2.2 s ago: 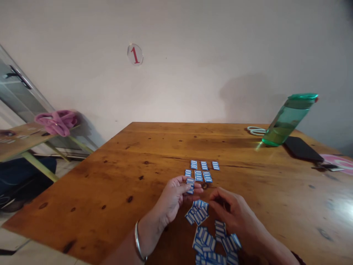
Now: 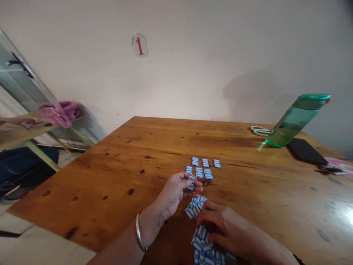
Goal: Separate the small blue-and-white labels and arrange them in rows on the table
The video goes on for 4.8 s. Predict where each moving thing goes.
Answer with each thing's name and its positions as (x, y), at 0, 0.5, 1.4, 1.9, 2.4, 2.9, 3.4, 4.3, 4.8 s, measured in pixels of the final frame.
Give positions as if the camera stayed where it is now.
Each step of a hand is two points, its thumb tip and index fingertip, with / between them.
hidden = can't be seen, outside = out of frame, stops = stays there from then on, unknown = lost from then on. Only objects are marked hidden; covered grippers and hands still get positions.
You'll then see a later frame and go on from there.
small stack of blue-and-white labels: (191, 183) (194, 185) (209, 197) (207, 197) (192, 179) (192, 179) (193, 180) (192, 179) (194, 182)
left hand: (195, 181)/(195, 179) (199, 182)/(199, 183) (215, 199)/(220, 201) (215, 197)/(218, 199) (196, 178)/(200, 178) (196, 179)/(199, 179) (195, 179)/(199, 180) (196, 179)/(199, 180) (199, 180)/(201, 181)
right hand: (216, 235)/(196, 230) (209, 219)/(211, 220) (213, 190)/(216, 197) (212, 190)/(214, 195) (206, 229)/(189, 226) (205, 229)/(196, 229) (204, 230)/(201, 232) (206, 233)/(198, 227) (201, 184)/(204, 192)

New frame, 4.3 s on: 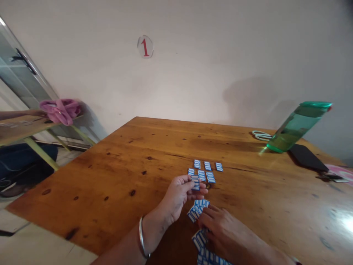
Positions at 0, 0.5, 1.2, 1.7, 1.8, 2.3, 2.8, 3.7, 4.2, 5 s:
small stack of blue-and-white labels: (195, 183) (197, 185) (203, 189) (203, 189) (203, 191) (198, 184) (197, 183) (199, 186) (199, 186) (203, 189)
left hand: (199, 182)/(202, 183) (203, 183)/(205, 184) (209, 187)/(210, 189) (210, 188)/(213, 190) (210, 188)/(213, 190) (205, 185)/(206, 185) (201, 183)/(205, 183) (205, 185)/(207, 185) (206, 185)/(208, 186) (209, 189)/(211, 190)
right hand: (208, 238)/(200, 231) (205, 187)/(207, 196) (205, 187)/(209, 194) (205, 185)/(208, 194) (205, 185)/(208, 194) (214, 190)/(214, 196) (238, 242)/(233, 247) (239, 244)/(237, 249) (207, 184)/(208, 191) (207, 187)/(212, 194)

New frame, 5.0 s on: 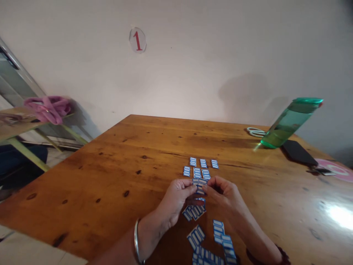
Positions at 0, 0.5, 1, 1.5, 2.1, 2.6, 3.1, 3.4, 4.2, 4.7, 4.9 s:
small stack of blue-and-white labels: (199, 187) (200, 188) (200, 188) (197, 184) (195, 183) (198, 187) (201, 191) (200, 190) (200, 190) (193, 185) (191, 181)
blue-and-white label: (201, 187) (202, 188) (202, 188) (212, 183) (204, 183) (204, 187) hidden hidden hidden hidden hidden
left hand: (204, 187)/(207, 187) (208, 189)/(210, 190) (208, 190)/(210, 192) (202, 186)/(204, 184) (200, 184)/(203, 183) (202, 187)/(199, 186) (206, 191)/(197, 189) (206, 190)/(199, 187) (205, 190)/(199, 190) (198, 183)/(192, 182) (195, 179)/(189, 179)
right hand: (203, 185)/(207, 192) (202, 186)/(206, 193) (201, 186)/(206, 193) (211, 181)/(212, 185) (203, 183)/(206, 187) (208, 181)/(205, 183) (204, 185)/(201, 186) (204, 183)/(202, 187) (201, 187)/(204, 192) (220, 204)/(216, 207) (225, 231)/(218, 233)

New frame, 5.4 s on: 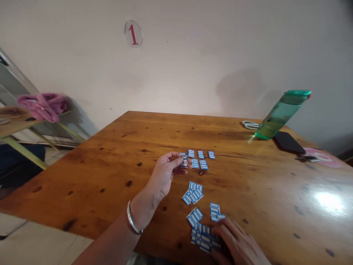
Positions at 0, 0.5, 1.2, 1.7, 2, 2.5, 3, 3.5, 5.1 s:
small stack of blue-and-white labels: (184, 160) (188, 163) (185, 167) (184, 166) (185, 168) (185, 169) (185, 169) (186, 169) (183, 167)
loose pile of blue-and-white labels: (203, 230) (203, 220) (204, 219) (206, 222) (206, 222) (198, 215) (196, 223) (194, 226) (200, 218)
left hand: (186, 159)/(181, 158) (189, 162)/(186, 161) (186, 165)/(182, 165) (186, 165)/(183, 165) (188, 166)/(184, 166) (188, 166)/(185, 167) (187, 166)/(185, 166) (188, 166)/(185, 167) (184, 165)/(181, 165)
right hand: (218, 247)/(210, 240) (213, 222)/(214, 230) (213, 221)/(217, 234) (205, 193)/(197, 194) (203, 195)/(196, 194) (207, 223)/(203, 218) (200, 211)/(192, 213) (196, 216)/(189, 216) unknown

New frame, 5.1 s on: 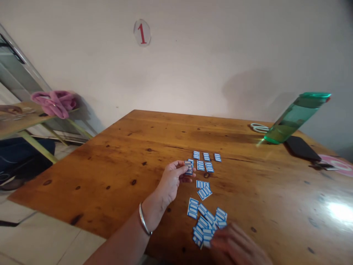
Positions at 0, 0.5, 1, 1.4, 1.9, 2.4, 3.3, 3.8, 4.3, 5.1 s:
small stack of blue-and-white labels: (189, 168) (188, 168) (189, 168) (190, 170) (191, 172) stops
loose pile of blue-and-white labels: (206, 222) (200, 222) (200, 222) (200, 221) (199, 221) (203, 219) (207, 216) (202, 217) (204, 212) (205, 212)
left hand: (189, 167)/(187, 166) (189, 166)/(186, 165) (191, 167)/(187, 167) (193, 168)/(190, 168) (195, 168)/(191, 168) stops

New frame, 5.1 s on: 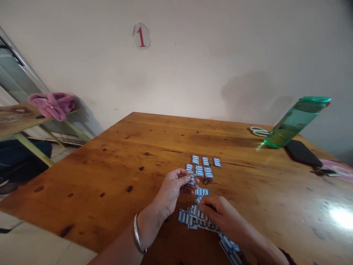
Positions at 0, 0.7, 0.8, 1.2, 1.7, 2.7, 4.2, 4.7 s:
small stack of blue-and-white labels: (191, 179) (197, 187) (198, 187) (197, 186) (197, 186) (199, 188) (205, 187) (205, 187)
blue-and-white label: hidden (203, 198) (202, 198) (202, 200) (206, 196) (212, 187) (209, 188) hidden
left hand: (195, 176)/(190, 176) (203, 185)/(199, 185) (203, 185)/(199, 185) (203, 185)/(199, 185) (202, 184)/(197, 183) (204, 188)/(197, 185) (207, 187)/(200, 188) (207, 185)/(201, 187)
right hand: (197, 204)/(206, 217) (201, 195)/(205, 203) (202, 197)/(206, 204) (202, 199)/(207, 205) (205, 191)/(208, 206) (213, 184)/(216, 190) (211, 186)/(211, 193) (208, 185)/(208, 193)

